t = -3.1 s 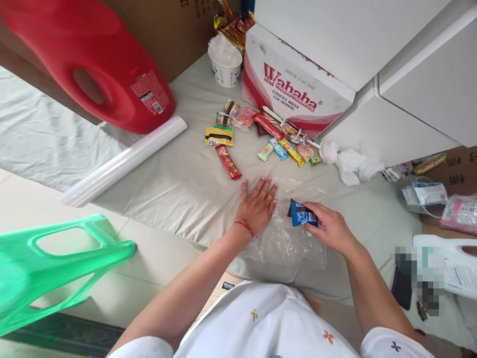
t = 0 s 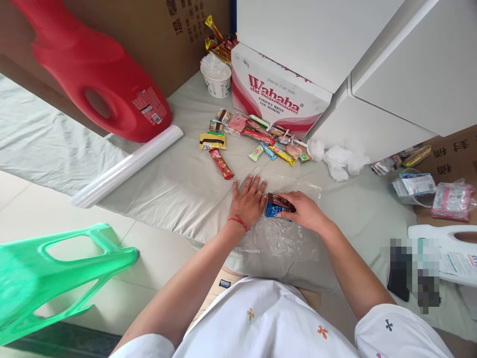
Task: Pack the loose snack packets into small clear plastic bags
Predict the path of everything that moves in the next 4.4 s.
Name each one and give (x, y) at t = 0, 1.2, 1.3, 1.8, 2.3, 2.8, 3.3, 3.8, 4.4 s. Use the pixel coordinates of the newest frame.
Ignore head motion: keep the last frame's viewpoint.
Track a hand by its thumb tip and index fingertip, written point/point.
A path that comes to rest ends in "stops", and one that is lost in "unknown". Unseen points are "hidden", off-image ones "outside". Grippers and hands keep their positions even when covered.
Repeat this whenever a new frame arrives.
clear plastic bag: (283, 225) (283, 225) (283, 225) (281, 223) (276, 224) (271, 229) (280, 223) stops
right hand: (278, 214)/(276, 196) (288, 186)/(288, 173) (284, 185)/(285, 173) (283, 190)/(282, 190) (284, 218)/(275, 218) (285, 220)/(274, 221) (297, 237)/(287, 237) (305, 204)/(304, 198) (288, 253)/(283, 249)

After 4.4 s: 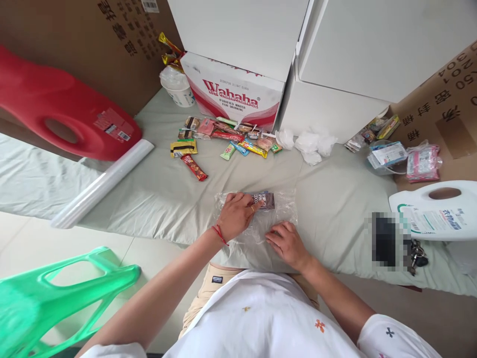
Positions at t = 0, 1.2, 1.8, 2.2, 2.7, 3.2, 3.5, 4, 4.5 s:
brown cocoa snack packet: (260, 201) (252, 198) (249, 197) (255, 203) (257, 205) (257, 205) (257, 204) (248, 205) (245, 204)
clear plastic bag: (261, 217) (252, 203) (248, 200) (254, 205) (264, 207) (263, 207) (260, 205) (247, 207) (244, 206)
left hand: (253, 209)/(264, 204) (239, 219)/(239, 205) (227, 196)/(229, 193) (246, 199)/(254, 194) (248, 198)/(252, 195) (248, 199)/(252, 196) (249, 199)/(252, 196) (242, 198)/(249, 197) (239, 199)/(249, 197)
right hand: (268, 241)/(263, 238) (263, 191)/(260, 194) (260, 193)/(258, 196) (260, 195)/(257, 199) (283, 195)/(282, 190) (278, 201)/(282, 201) (269, 192)/(272, 196) (252, 205)/(247, 195) (244, 206)/(242, 196)

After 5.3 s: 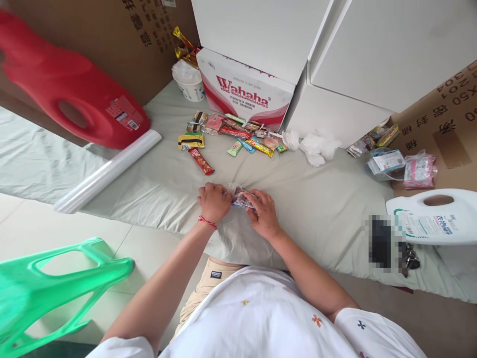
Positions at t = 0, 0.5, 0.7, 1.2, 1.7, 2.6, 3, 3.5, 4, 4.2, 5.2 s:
blue snack packet: hidden hidden hidden hidden hidden hidden hidden hidden (265, 216) (265, 219) (308, 221)
brown cocoa snack packet: (241, 199) (242, 199) (254, 205) (249, 198) (241, 203) (247, 204) (254, 205) (261, 205) (274, 207) (270, 211) (306, 210)
clear plastic bag: (240, 199) (239, 199) (250, 201) (248, 199) (241, 203) (247, 204) (254, 205) (261, 205) (272, 208) (270, 212) (306, 212)
left hand: (227, 192)/(225, 194) (229, 192)/(229, 194) (247, 199)/(252, 196) (249, 215)/(256, 203) (244, 227)/(256, 224) (252, 208)/(250, 197) (258, 210)/(261, 193) (260, 213)/(262, 197) (269, 193)/(270, 199) (271, 196)/(268, 198) (268, 207)/(263, 204)
right hand: (248, 207)/(242, 193) (250, 207)/(241, 195) (251, 205)/(244, 194) (259, 207)/(248, 186) (247, 214)/(241, 195) (250, 212)/(247, 193) (257, 212)/(251, 189) (272, 211)/(270, 196) (280, 214)/(272, 205) (268, 218)/(265, 214) (311, 211)/(309, 214)

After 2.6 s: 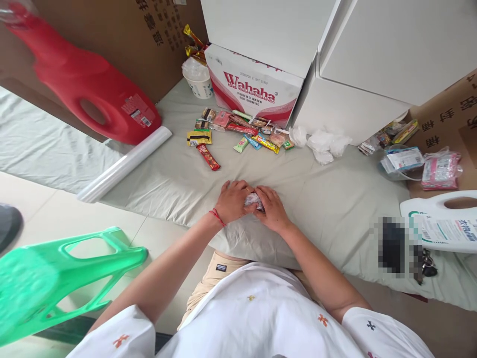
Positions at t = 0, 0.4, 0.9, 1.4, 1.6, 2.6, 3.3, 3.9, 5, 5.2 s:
blue snack packet: hidden hidden hidden (269, 212) (268, 215) (313, 219) hidden hidden hidden hidden
brown cocoa snack packet: (252, 200) (258, 201) (266, 201) (278, 204) (274, 208) (312, 208) hidden hidden hidden hidden
clear plastic bag: (252, 200) (258, 201) (266, 201) (276, 205) (274, 209) (311, 210) hidden hidden hidden hidden
clear plastic bag: hidden hidden hidden hidden hidden hidden hidden (345, 149) (293, 189) (278, 195)
left hand: (256, 204)/(254, 193) (262, 206)/(266, 190) (264, 210)/(267, 194) (273, 189)/(275, 195) (275, 192)/(272, 194) (272, 203)/(267, 200) (233, 220)/(241, 219) (231, 216)/(237, 221) (250, 203)/(255, 202) (274, 199)/(274, 204)
right hand: (255, 207)/(252, 189) (262, 209)/(256, 185) (277, 208)/(275, 192) (284, 210)/(276, 202) (271, 215)/(269, 210) (317, 209)/(315, 212) (340, 175)/(339, 179) (347, 154)/(347, 154) (298, 196)/(299, 197) (286, 196)/(286, 199)

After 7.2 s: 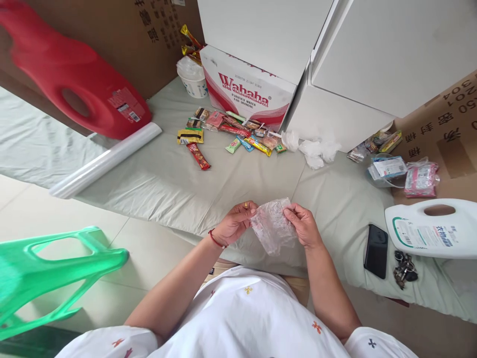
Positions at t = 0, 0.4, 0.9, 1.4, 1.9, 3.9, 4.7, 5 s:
clear plastic bag: (273, 225) (282, 213) (278, 213) (281, 216) (286, 217) (264, 217) (284, 207) (277, 208)
left hand: (258, 210)/(254, 214) (269, 212)/(264, 214) (270, 203)/(270, 212) (273, 207)/(269, 211) (275, 214)/(270, 206) (239, 189)/(245, 207) (241, 197)/(239, 212) (276, 209)/(283, 226)
right hand: (285, 208)/(283, 212) (293, 207)/(286, 212) (280, 219)/(274, 213) (289, 214)/(286, 214) (297, 211)/(295, 213) (270, 225)/(266, 219) (303, 189)/(306, 194) (295, 194)/(300, 200)

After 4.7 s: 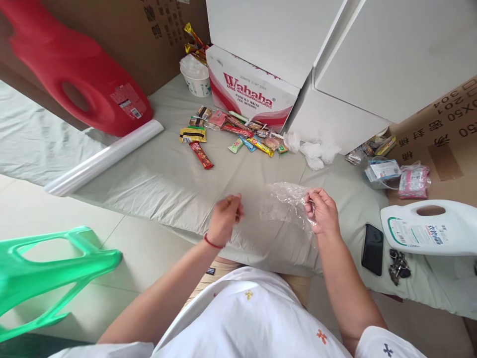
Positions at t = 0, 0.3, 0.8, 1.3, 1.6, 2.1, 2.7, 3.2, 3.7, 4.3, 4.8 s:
clear plastic bag: (288, 206) (280, 207) (281, 210) (270, 212) (266, 210) (269, 209) (263, 212) stops
yellow snack bar: (262, 146) (262, 146) (262, 146) (262, 146) (262, 146) (262, 146) (262, 146) (255, 145) (229, 124) (230, 121) (269, 199)
long red snack bar: (237, 129) (237, 129) (237, 129) (237, 129) (237, 129) (237, 129) (237, 129) (237, 129) (237, 129) (232, 128) (266, 194)
left hand: (246, 196)/(243, 211) (280, 209)/(286, 225) (262, 200)/(255, 203) (248, 201)/(237, 199) (231, 187)/(226, 183) (260, 196)/(258, 182) (252, 198)/(253, 182) stops
right hand: (307, 189)/(309, 194) (300, 193)/(304, 199) (306, 197)/(309, 202) (302, 196)/(305, 201) (300, 197)/(301, 201) (301, 194)/(302, 196) (307, 203)/(306, 204) (261, 155)/(263, 150) (235, 136)/(242, 124) (238, 133)/(242, 126) (269, 207)/(271, 201)

